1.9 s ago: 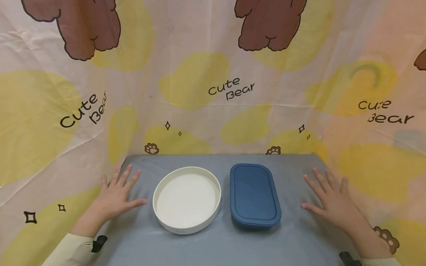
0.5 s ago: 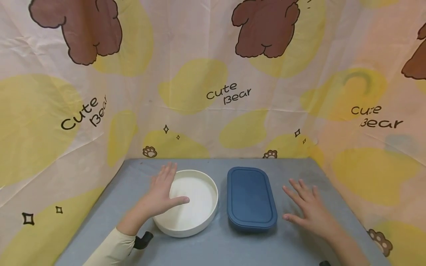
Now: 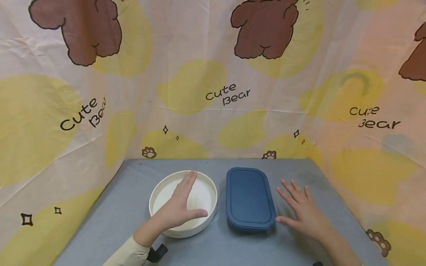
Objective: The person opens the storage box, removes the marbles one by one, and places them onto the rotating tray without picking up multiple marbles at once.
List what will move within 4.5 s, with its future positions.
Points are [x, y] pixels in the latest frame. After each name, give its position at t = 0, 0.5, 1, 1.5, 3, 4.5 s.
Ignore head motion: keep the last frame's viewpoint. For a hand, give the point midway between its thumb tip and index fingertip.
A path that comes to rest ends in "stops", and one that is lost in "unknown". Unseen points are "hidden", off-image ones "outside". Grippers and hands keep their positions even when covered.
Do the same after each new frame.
left hand: [199, 192] [212, 191] [230, 205] [231, 208] [233, 211] [234, 213]
right hand: [274, 204] [268, 206] [263, 208] [258, 211] [250, 222] [252, 213]

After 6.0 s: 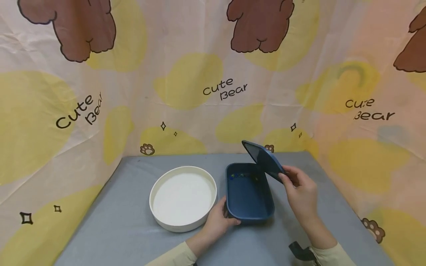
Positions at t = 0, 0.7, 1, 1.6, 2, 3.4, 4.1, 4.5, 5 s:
blue storage box lid: [265, 161] [285, 164] [292, 165] [302, 169] [303, 176] [299, 191] stops
left hand: [234, 207] [234, 207] [234, 207] [234, 207] [233, 207] [233, 207] [229, 208] [229, 205] [215, 198]
right hand: [279, 172] [309, 170] [318, 170] [328, 177] [326, 184] [323, 211] [325, 207] [303, 187] [272, 174]

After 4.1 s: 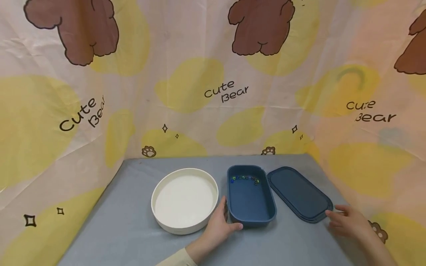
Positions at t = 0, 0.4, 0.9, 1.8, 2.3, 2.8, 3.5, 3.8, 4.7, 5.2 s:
blue glass marble: [232, 182] [232, 182] [232, 182] [232, 182] [232, 182] [232, 182] [232, 182] [233, 182] [233, 179] [233, 169]
left hand: [231, 210] [231, 207] [217, 200] [175, 199] [159, 201] [154, 204] [154, 207] stops
right hand: [327, 209] [305, 188] [274, 176] [245, 167] [237, 170] [232, 175] [229, 180] [230, 182] [230, 180] [230, 169]

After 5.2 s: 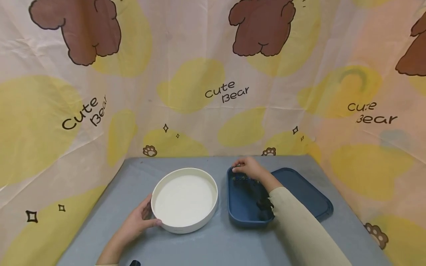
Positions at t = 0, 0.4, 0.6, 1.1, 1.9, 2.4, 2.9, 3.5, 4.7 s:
blue glass marble: [232, 169] [218, 165] [207, 166] [187, 173] [202, 216] stops
right hand: [230, 170] [215, 166] [203, 167] [184, 174] [193, 171] [218, 169] [229, 173] [231, 178] [230, 175]

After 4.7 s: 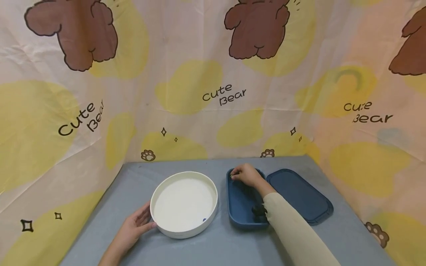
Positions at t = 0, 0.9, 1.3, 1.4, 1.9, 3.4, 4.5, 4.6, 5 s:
yellow-green glass marble: [232, 177] [218, 175] [204, 177] [200, 178] [189, 183] [181, 224] stops
right hand: [229, 177] [214, 175] [200, 177] [197, 178] [186, 184] [228, 178] [232, 182] stops

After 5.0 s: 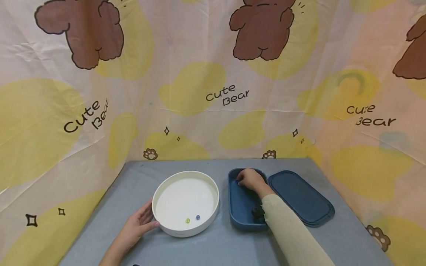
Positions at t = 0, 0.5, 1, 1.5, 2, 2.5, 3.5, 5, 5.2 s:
blue glass marble: [238, 182] [234, 178] [230, 175] [213, 173] [198, 179] [189, 181] [179, 219] [179, 219] hidden
right hand: [235, 183] [231, 179] [227, 174] [213, 172] [197, 177] [187, 179] [213, 174] [235, 180] [235, 181]

